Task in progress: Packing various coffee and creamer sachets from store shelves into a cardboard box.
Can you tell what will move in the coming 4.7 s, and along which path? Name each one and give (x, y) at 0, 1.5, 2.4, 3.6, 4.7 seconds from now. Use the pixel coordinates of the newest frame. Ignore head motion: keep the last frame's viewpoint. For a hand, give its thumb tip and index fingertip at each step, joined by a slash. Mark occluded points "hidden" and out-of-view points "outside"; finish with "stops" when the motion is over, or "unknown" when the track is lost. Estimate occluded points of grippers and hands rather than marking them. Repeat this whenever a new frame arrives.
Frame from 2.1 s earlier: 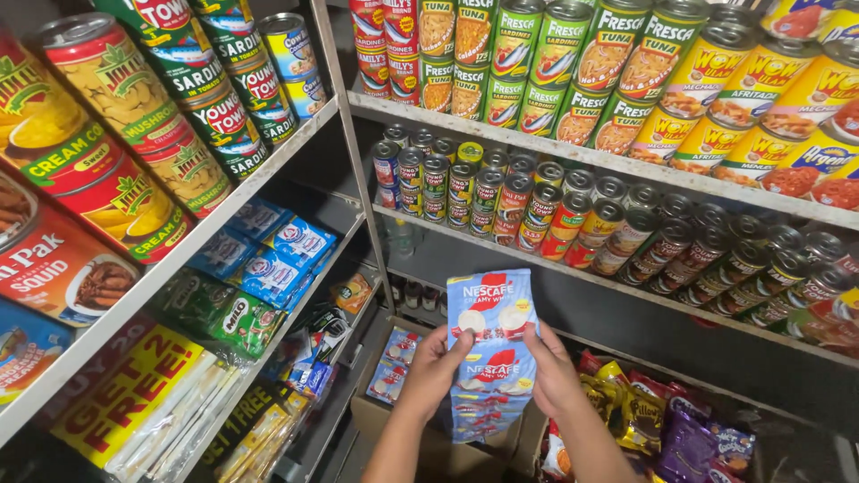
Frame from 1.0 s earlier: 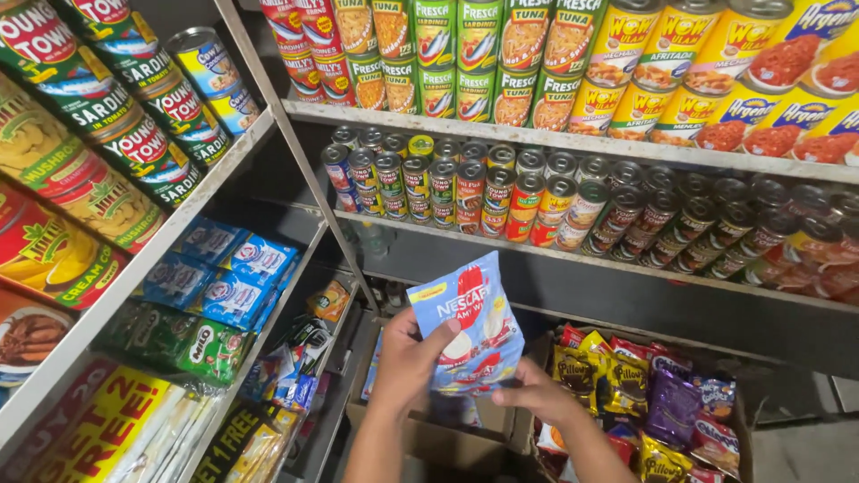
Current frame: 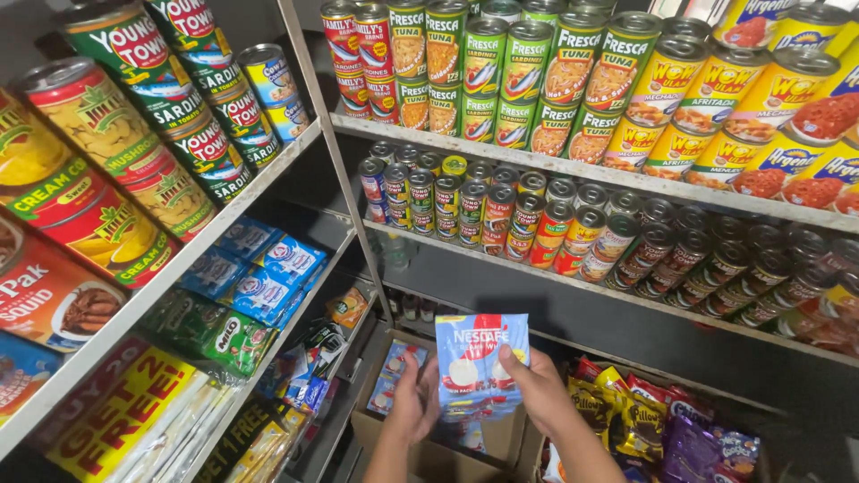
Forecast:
light blue Nescafe sachet strip bundle: (481, 369) (463, 375) (475, 410) (478, 411) (490, 417)
left hand: (407, 351)/(457, 347) (439, 333)/(450, 331) (468, 375)/(475, 367) (440, 364)/(456, 362) (485, 425)/(489, 406)
right hand: (503, 348)/(486, 351) (513, 419)/(476, 397) (523, 395)/(484, 394) (487, 404)/(477, 388) (525, 364)/(478, 389)

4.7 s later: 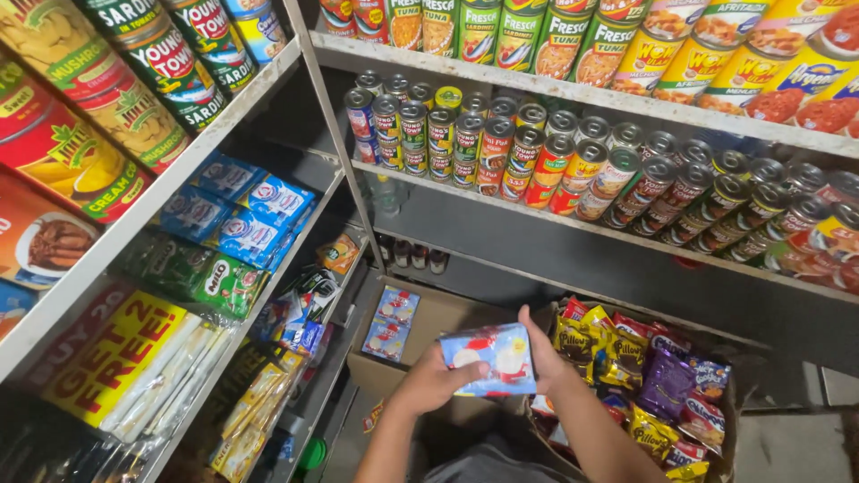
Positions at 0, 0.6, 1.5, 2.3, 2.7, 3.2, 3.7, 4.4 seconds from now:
light blue Nescafe sachet strip bundle: (489, 361) (477, 339) (487, 336) (477, 370) (476, 364) (469, 361) (478, 347) (483, 345)
left hand: (485, 368)/(489, 350) (458, 348)/(441, 308) (465, 351)/(470, 347) (441, 363)/(447, 338) (464, 367)/(455, 346) (437, 349)/(452, 339) (456, 321)/(466, 320) (478, 352)/(448, 304)
right hand: (524, 311)/(477, 336) (494, 343)/(483, 326) (504, 303)/(487, 305) (490, 346)/(487, 343) (501, 338)/(483, 345) (483, 351)/(479, 330) (486, 344)/(486, 332) (498, 328)/(496, 317)

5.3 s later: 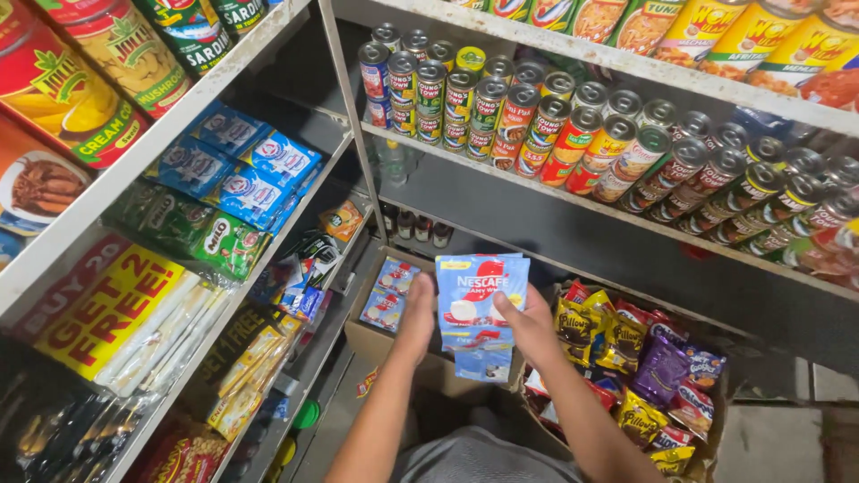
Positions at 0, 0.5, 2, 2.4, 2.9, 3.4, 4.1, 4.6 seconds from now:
light blue Nescafe sachet strip bundle: (481, 311) (481, 326) (451, 346) (439, 312) (433, 276) (420, 276) (423, 294) (423, 294)
left hand: (427, 279)/(431, 277) (430, 330)/(443, 323) (434, 365)/(420, 343) (419, 325)/(409, 307) (423, 305)/(411, 299) (407, 300)/(402, 310) (434, 303)/(428, 300) (444, 245)/(456, 229)
right hand: (499, 297)/(498, 285) (519, 302)/(500, 291) (473, 335)/(478, 314) (450, 309)/(456, 289) (444, 281)/(446, 276) (427, 274)/(436, 270) (443, 302)/(438, 306) (462, 258)/(449, 236)

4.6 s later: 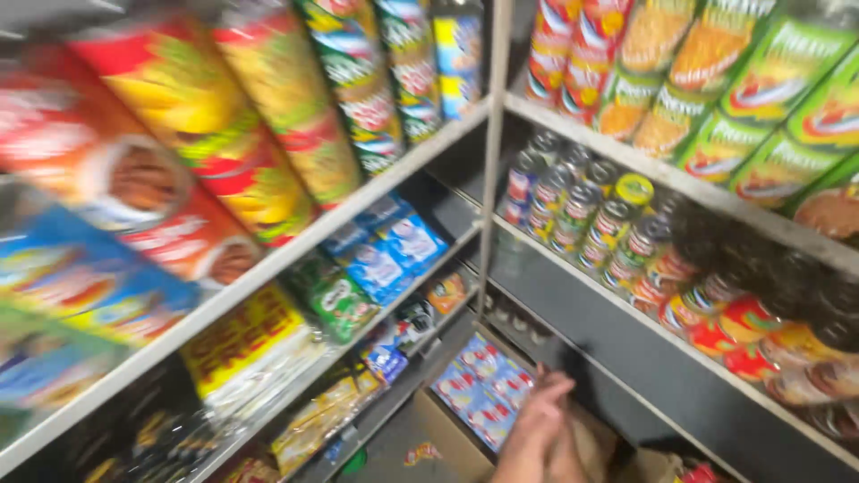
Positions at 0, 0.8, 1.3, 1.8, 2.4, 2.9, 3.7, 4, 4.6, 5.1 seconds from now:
left hand: (529, 396)/(546, 378) outside/(360, 482) outside outside outside outside outside outside outside outside/(341, 451)
right hand: (545, 411)/(537, 378) (476, 444)/(431, 425) outside outside outside outside outside outside outside outside/(444, 458)

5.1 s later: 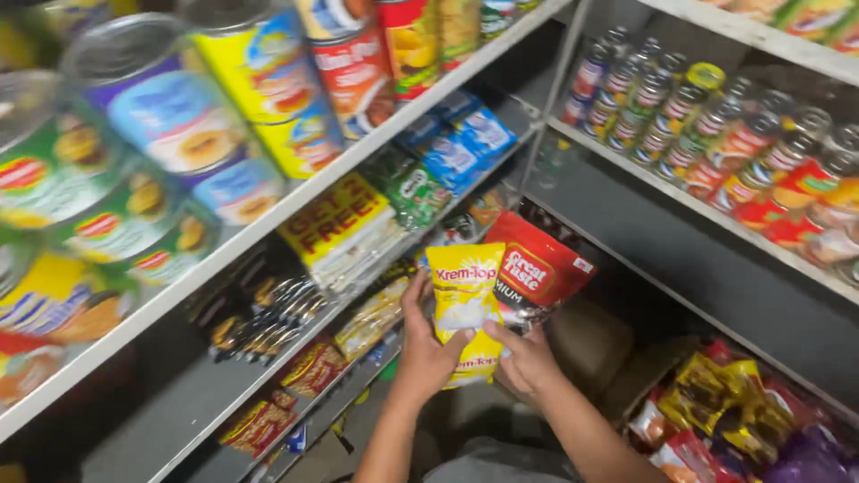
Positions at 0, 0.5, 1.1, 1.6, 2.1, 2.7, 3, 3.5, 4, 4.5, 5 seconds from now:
yellow Krem-Top creamer sachets: (467, 311) (587, 315) (572, 325) (563, 298) (563, 291) (568, 300) (568, 300) (568, 300) (568, 300) (568, 300) (561, 309)
red Great Taste coffee pouch: (530, 275) (679, 281) (610, 316) (592, 315) (586, 302) (597, 293) (599, 302) (569, 324) (577, 323) (586, 316) (586, 323)
left hand: (472, 332)/(429, 272) (565, 344)/(557, 338) (565, 339)/(556, 320) (549, 320)/(547, 313) (549, 316)/(547, 306) (576, 330)/(570, 326) (577, 332)/(574, 322) (556, 348)/(551, 341) (562, 350)/(551, 349) (562, 346)/(554, 330) (551, 326)/(541, 332)
right hand: (488, 327)/(497, 295) (609, 308)/(611, 298) (582, 332)/(576, 334) (579, 332)/(576, 331) (579, 316)/(572, 314) (605, 312)/(598, 306) (614, 312)/(608, 309) (594, 351)/(581, 355) (575, 353)/(574, 351) (577, 356)/(582, 360) (574, 329)/(579, 333)

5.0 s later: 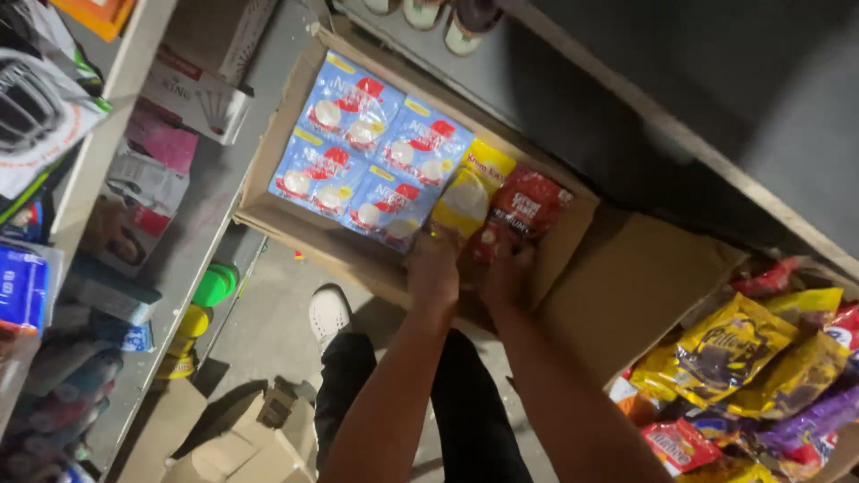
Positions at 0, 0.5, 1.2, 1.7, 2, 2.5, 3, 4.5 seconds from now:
yellow Krem-Top creamer sachets: (466, 197) (490, 205) stops
red Great Taste coffee pouch: (518, 217) (543, 214) stops
left hand: (449, 233)/(432, 241) (468, 291)/(474, 259) unknown
right hand: (494, 229)/(506, 227) (481, 285)/(497, 257) unknown

